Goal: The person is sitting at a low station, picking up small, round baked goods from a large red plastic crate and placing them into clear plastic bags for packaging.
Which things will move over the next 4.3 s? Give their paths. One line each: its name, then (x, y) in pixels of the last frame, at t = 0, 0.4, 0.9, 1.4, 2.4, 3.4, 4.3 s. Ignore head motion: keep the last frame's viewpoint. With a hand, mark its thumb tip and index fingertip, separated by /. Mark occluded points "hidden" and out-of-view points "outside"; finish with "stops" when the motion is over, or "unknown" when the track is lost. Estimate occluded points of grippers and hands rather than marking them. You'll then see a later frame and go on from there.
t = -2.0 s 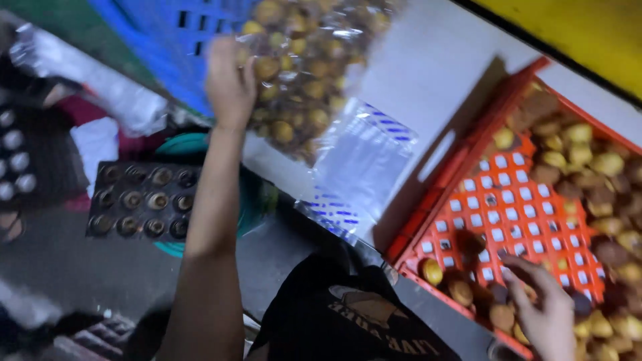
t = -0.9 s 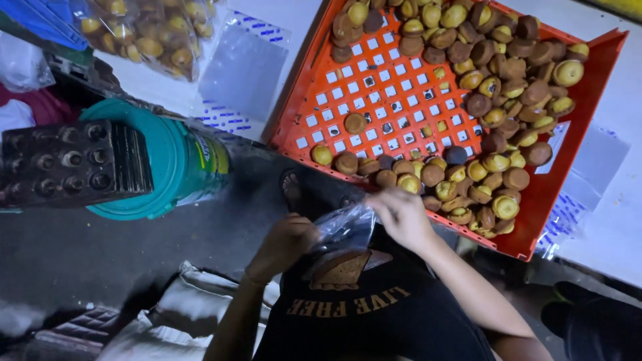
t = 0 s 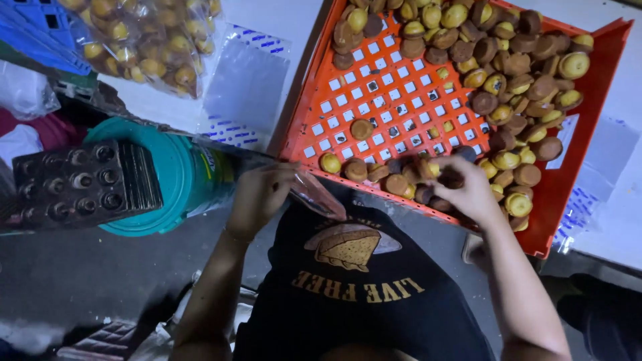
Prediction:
clear plastic bag: (317, 195) (330, 230) (341, 243) (344, 206) (331, 213) (280, 198) (88, 9)
handful of small round cakes: (429, 170) (374, 155) (358, 153) (362, 122) (329, 213) hidden hidden
left hand: (292, 176)/(303, 177) (295, 220)/(314, 214) (306, 235)/(325, 225) (313, 198)/(335, 187) (323, 226)/(334, 191) (281, 206)/(281, 159) (101, 45)/(71, 38)
right hand: (428, 185)/(431, 161) (373, 171)/(368, 151) (357, 176)/(355, 134) (360, 137)/(362, 119) (359, 180)/(356, 174) (301, 200)/(295, 195) (76, 11)/(89, 10)

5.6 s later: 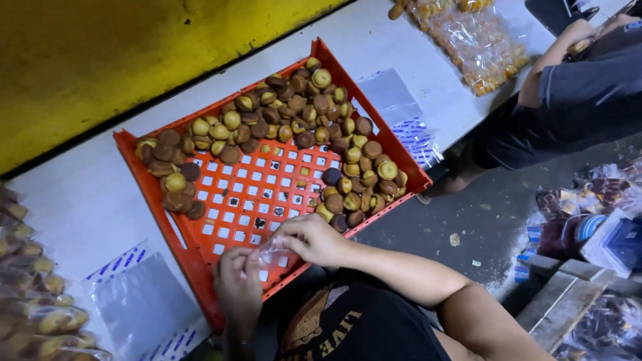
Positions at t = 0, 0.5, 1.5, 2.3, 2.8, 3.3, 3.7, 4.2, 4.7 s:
clear plastic bag: (264, 258) (279, 260) (255, 281) (261, 270) (256, 264) (259, 262) (269, 275) (230, 230) (243, 241)
handful of small round cakes: hidden hidden (321, 204) (350, 194) (350, 213) (337, 187) (321, 191) hidden hidden
left hand: (253, 254)/(251, 255) (244, 270)/(249, 255) (218, 282)/(233, 277) (214, 284)/(230, 276) (212, 284)/(224, 272) (219, 281)/(227, 272) (232, 284)/(252, 262) (250, 248)/(258, 217) (237, 259)/(252, 225)
right hand: (275, 242)/(271, 244) (328, 226)/(319, 203) (321, 206)/(318, 195) (345, 200)/(348, 185) (362, 218)/(345, 213) (345, 200)/(331, 188) (331, 222)/(315, 193) (269, 253)/(247, 238) (250, 254)/(237, 251)

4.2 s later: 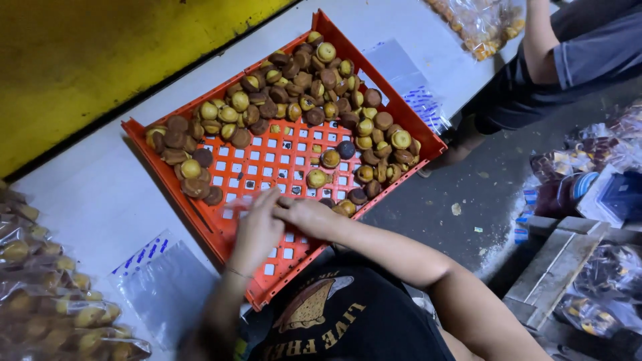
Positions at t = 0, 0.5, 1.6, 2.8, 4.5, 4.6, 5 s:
clear plastic bag: (251, 206) (267, 215) (263, 242) (282, 239) (140, 313) (155, 310) (86, 272)
handful of small round cakes: hidden hidden hidden (279, 241) (145, 310) (159, 307) (92, 268)
left hand: (273, 222)/(277, 191) (264, 231)/(276, 197) (295, 220)/(289, 218) (270, 262)/(273, 228) (133, 345)/(147, 333) (129, 337)/(145, 323) (65, 269)/(76, 269)
right hand: (291, 226)/(269, 213) (272, 228)/(260, 226) (280, 239)/(259, 233) (324, 207)/(328, 201) (293, 225)/(288, 218) (313, 234)/(297, 212) (298, 222)/(293, 215)

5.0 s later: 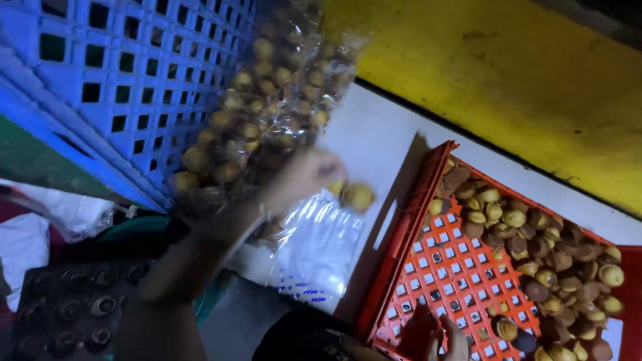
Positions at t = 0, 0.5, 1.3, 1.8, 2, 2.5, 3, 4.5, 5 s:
clear plastic bag: (346, 191) (335, 33) hidden hidden hidden hidden hidden hidden hidden
clear plastic bag: hidden hidden (311, 228) (311, 229) (323, 239) (451, 318) (413, 351) outside (424, 315)
cluster of brown and yellow cakes: (444, 196) (444, 196) (424, 191) (416, 223) (413, 247) (556, 359) (556, 359) hidden hidden
handful of small round cakes: hidden hidden hidden hidden hidden hidden hidden (498, 247) (410, 302)
left hand: (343, 176)/(345, 182) (328, 30)/(327, 30) (308, 286)/(310, 276) (317, 257)/(310, 259) (319, 241)/(315, 243) (419, 291)/(415, 287) (376, 294)/(386, 294) (430, 337)/(444, 331) (417, 352)/(442, 343)
right hand: (441, 329)/(442, 319) (444, 334)/(443, 320) (446, 190)/(445, 177) (428, 198)/(438, 195) (399, 212)/(403, 214) (447, 315)/(442, 310) outside (483, 264)/(508, 240) (416, 344)/(410, 324)

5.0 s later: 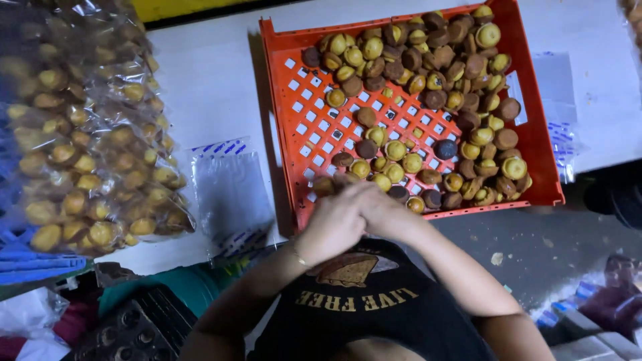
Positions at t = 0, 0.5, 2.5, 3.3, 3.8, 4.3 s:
clear plastic bag: (331, 188) (347, 201) (108, 30) hidden hidden hidden
clear plastic bag: hidden hidden (240, 191) (352, 195) (349, 219) (341, 228)
handful of small round cakes: (331, 185) (348, 199) hidden hidden hidden hidden
left hand: (360, 218)/(376, 197) (347, 217)/(361, 178) (145, 24)/(135, 19) (353, 207)/(355, 195) (316, 225)/(328, 215) (298, 235)/(317, 227)
right hand: (353, 213)/(342, 201) (357, 212)/(355, 196) (429, 179)/(436, 189) (370, 197)/(365, 198) (399, 180)/(387, 165) (387, 176)/(391, 152)

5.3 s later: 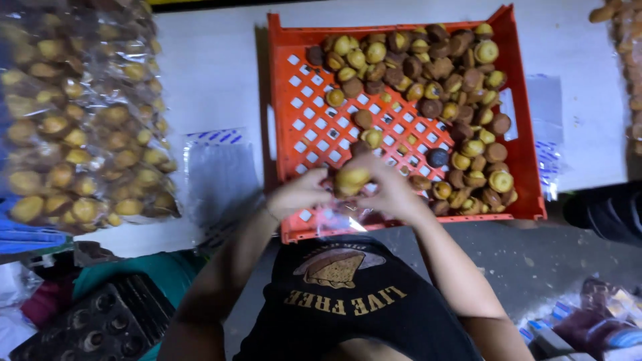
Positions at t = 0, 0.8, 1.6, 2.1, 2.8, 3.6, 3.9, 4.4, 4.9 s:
clear plastic bag: (343, 213) (382, 201) (350, 196) (326, 179) (138, 3) hidden hidden hidden hidden
clear plastic bag: hidden hidden hidden (211, 177) (211, 177) (335, 197) (368, 243) (315, 231) (326, 214)
handful of small round cakes: (351, 179) (382, 203) (350, 194) (319, 182) hidden hidden hidden hidden hidden
handful of small round cakes: hidden hidden hidden hidden hidden hidden hidden (340, 175) (338, 87)
left hand: (339, 202)/(346, 185) (369, 219)/(380, 180) (350, 212)/(370, 168) (305, 171)/(305, 174) (132, 11)/outside (335, 214)/(334, 205) (347, 250)/(344, 248) (282, 236)/(283, 237) (284, 225)/(304, 211)
right hand: (351, 198)/(350, 158) (440, 156)/(437, 146) (364, 205)/(362, 192) (337, 174)/(334, 169) (396, 185)/(394, 186) (349, 202)/(344, 205) (383, 209)/(379, 217) (347, 203)/(342, 202) (336, 103)/(341, 84)

